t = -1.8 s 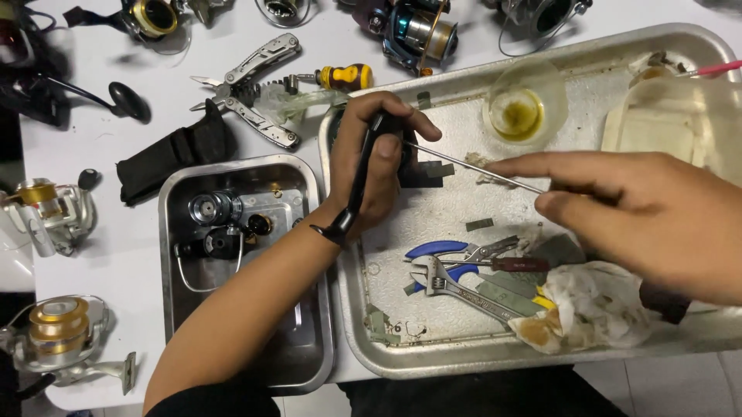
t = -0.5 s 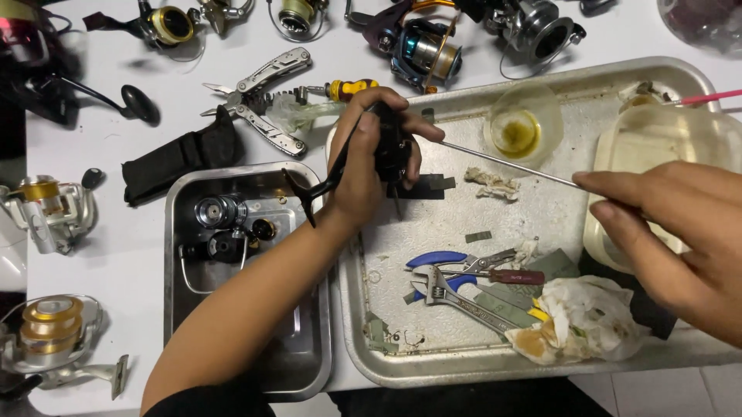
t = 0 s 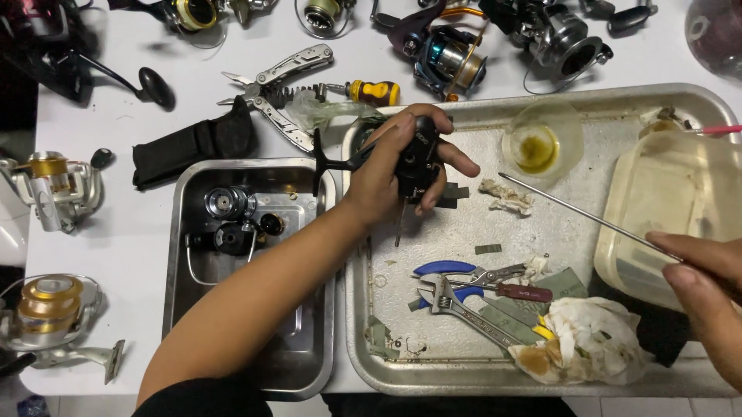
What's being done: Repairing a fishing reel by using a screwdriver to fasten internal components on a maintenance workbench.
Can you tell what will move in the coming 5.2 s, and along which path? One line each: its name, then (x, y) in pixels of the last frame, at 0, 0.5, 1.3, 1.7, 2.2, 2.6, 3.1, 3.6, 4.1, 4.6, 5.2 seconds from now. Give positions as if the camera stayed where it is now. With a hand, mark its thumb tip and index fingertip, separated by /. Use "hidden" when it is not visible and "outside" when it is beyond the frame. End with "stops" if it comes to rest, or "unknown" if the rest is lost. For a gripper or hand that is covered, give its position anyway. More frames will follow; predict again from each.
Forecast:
black fishing reel body: (415, 160) (420, 162) (425, 155) (411, 138) (427, 146) (425, 147) (429, 153) (431, 162) (426, 160) stops
long red-handled screwdriver: (632, 236) (649, 261) (553, 264) (551, 258) stops
maroon-handled screwdriver: (493, 287) (493, 287) (493, 287) (593, 267) (563, 208) (544, 209) (552, 230) (543, 222) (561, 216) (564, 206) (569, 202)
left hand: (411, 118)/(442, 134) (419, 123)/(450, 138) (428, 118)/(456, 131) (455, 151)/(461, 118) (477, 166)/(464, 121) (478, 162)/(461, 120) (479, 168)/(463, 126) (479, 170)/(462, 132) (478, 168)/(454, 128) stops
right hand: (679, 270)/(657, 237) (682, 292)/(665, 260) (530, 301)/(518, 283) (621, 290)/(608, 258) (595, 237)/(573, 202) (575, 236)/(554, 205) (561, 255)/(547, 218) (557, 250)/(526, 208) (566, 230)/(570, 216) (564, 215)/(579, 196) (565, 215)/(582, 191)

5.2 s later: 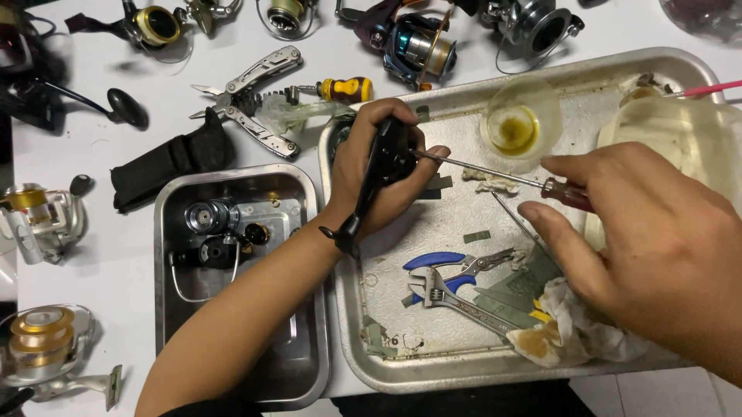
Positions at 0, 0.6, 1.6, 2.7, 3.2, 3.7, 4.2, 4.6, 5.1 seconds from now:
black fishing reel body: (388, 154) (391, 155) (391, 153) (395, 155) (398, 155) (403, 155) (404, 155) (408, 153) (407, 160)
maroon-handled screwdriver: (537, 184) (539, 194) (524, 188) (542, 195) (541, 189) (533, 187) (541, 179) (593, 132) (454, 147)
left hand: (442, 156)/(412, 120) (445, 155)/(414, 120) (446, 156)/(415, 119) (448, 158)/(419, 120) (449, 160)/(422, 121) (453, 161)/(425, 123) (452, 164)/(429, 124) (406, 126)/(431, 123) (409, 117)/(439, 132)
right hand: (536, 198)/(550, 172) (548, 197)/(544, 157) (535, 205)/(537, 189) (550, 206)/(537, 166) (558, 200)/(543, 173) (554, 197)/(541, 180) (588, 187)/(553, 181) (565, 183)/(546, 160) (431, 169)/(428, 157)

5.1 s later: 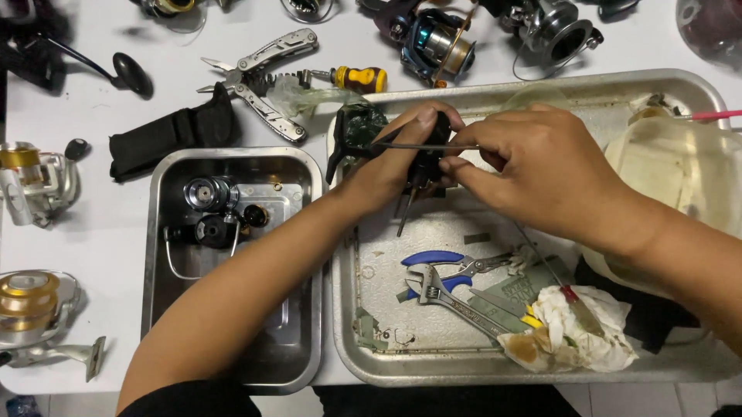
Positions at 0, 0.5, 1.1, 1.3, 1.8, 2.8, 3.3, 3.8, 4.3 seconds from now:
black fishing reel body: (427, 156) (428, 150) (314, 160) (234, 186) (175, 211) (128, 217) (158, 192) (151, 196) (188, 190)
maroon-handled screwdriver: (473, 148) (465, 169) (383, 136) (308, 166) (247, 178) (322, 139) (344, 175) (310, 164) (520, 257)
left hand: (434, 113)/(460, 131) (433, 106)/(465, 131) (288, 106)/(347, 119) (191, 142)/(261, 143) (132, 179)/(202, 171) (148, 206)/(159, 185) (193, 190)/(190, 160) (197, 196)/(174, 148) (248, 198)/(230, 165)
right hand: (449, 168)/(446, 156) (455, 163)/(457, 152) (364, 135)/(376, 135) (297, 156)/(301, 155) (236, 194)/(238, 184) (324, 172)/(312, 143) (365, 199)/(335, 171) (324, 189)/(295, 156) (533, 297)/(523, 259)

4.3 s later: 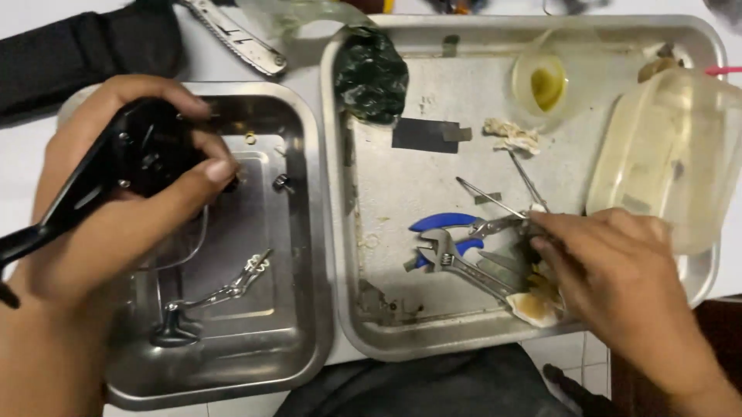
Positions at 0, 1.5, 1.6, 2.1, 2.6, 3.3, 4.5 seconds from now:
black fishing reel body: (141, 151) (130, 111) (122, 111) (108, 113) (97, 120) (131, 132) (153, 140)
long red-handled screwdriver: (539, 202) (503, 111) (439, 103) (389, 117) (393, 109) (371, 116) (389, 112)
maroon-handled screwdriver: (527, 219) (497, 233) stops
left hand: (233, 161)/(201, 115) (201, 119)/(180, 77) (188, 113)/(170, 75) (170, 108)/(154, 77) (162, 119)/(138, 77) (183, 127)/(165, 86) (215, 144)/(183, 95)
right hand: (540, 257)/(533, 221) (519, 148)/(492, 96) (477, 144)/(443, 93) (399, 140)/(369, 104) (412, 130)/(380, 96) (395, 141)/(358, 112) (399, 116)/(389, 104)

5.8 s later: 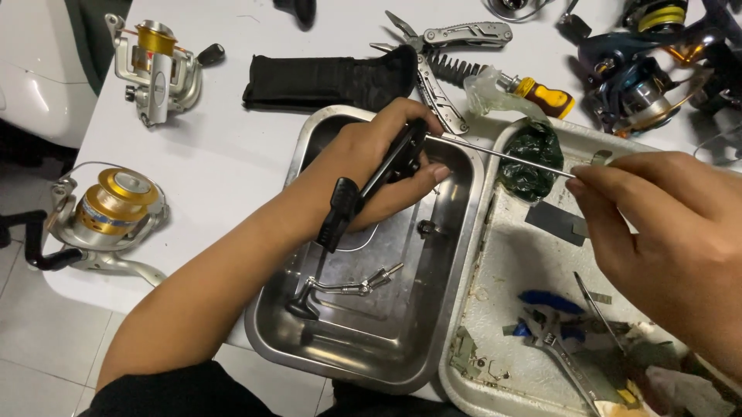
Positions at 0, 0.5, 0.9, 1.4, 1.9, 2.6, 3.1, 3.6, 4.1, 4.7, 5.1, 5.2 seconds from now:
black fishing reel body: (400, 154) (401, 156) (400, 161) (399, 158) (403, 161) (400, 164) (399, 164) (403, 162) (409, 167) (398, 157) (397, 157) (399, 163)
long red-handled screwdriver: (562, 173) (537, 175) (524, 170) (526, 171) (540, 180) (512, 186) (497, 189) (498, 197) (500, 206) (505, 177) (541, 202) (544, 211)
left hand: (440, 174)/(436, 131) (440, 175)/(434, 133) (439, 185)/(434, 138) (434, 182)/(433, 135) (434, 183)/(435, 140) (439, 183)/(443, 140) (442, 182)/(438, 139) (450, 181)/(433, 138) (455, 189)/(433, 141) (448, 170)/(427, 132) (449, 179)/(425, 128) (452, 189)/(426, 132)
right hand: (575, 175)/(583, 174) (555, 167)/(580, 202) (545, 166)/(541, 174) (546, 172)/(545, 179) (547, 181)/(547, 180) (531, 190)/(525, 183) (514, 204)/(507, 189) (508, 217)/(496, 193) (504, 222)/(474, 195) (545, 203)/(506, 158) (570, 219)/(534, 203) (578, 214)/(546, 233)

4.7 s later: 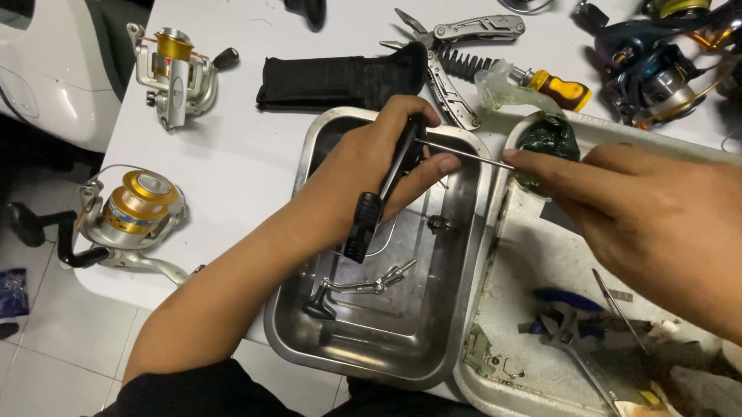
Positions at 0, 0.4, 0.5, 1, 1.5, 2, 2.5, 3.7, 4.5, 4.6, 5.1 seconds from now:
long red-handled screwdriver: (514, 169) (553, 194) (556, 204) (565, 189) (562, 185) (565, 190) (564, 186) (567, 191) (547, 191) (546, 190) (536, 198)
left hand: (454, 163)/(434, 126) (455, 171)/(431, 122) (458, 182)/(433, 126) (442, 171)/(425, 129) (434, 166)/(421, 130) (436, 163)/(420, 131) (437, 170)/(422, 136) (437, 174)/(423, 139) (440, 176)/(425, 139) (439, 175)/(424, 138) (441, 177)/(429, 141)
right hand: (556, 195)/(515, 150) (582, 212)/(546, 196) (591, 206)/(558, 226) (590, 193)/(577, 196) (584, 197)/(581, 183) (572, 207)/(586, 176) (578, 204)/(586, 180) (579, 208)/(584, 182) (549, 192)/(567, 187) (549, 190)/(566, 188) (537, 199)/(550, 204)

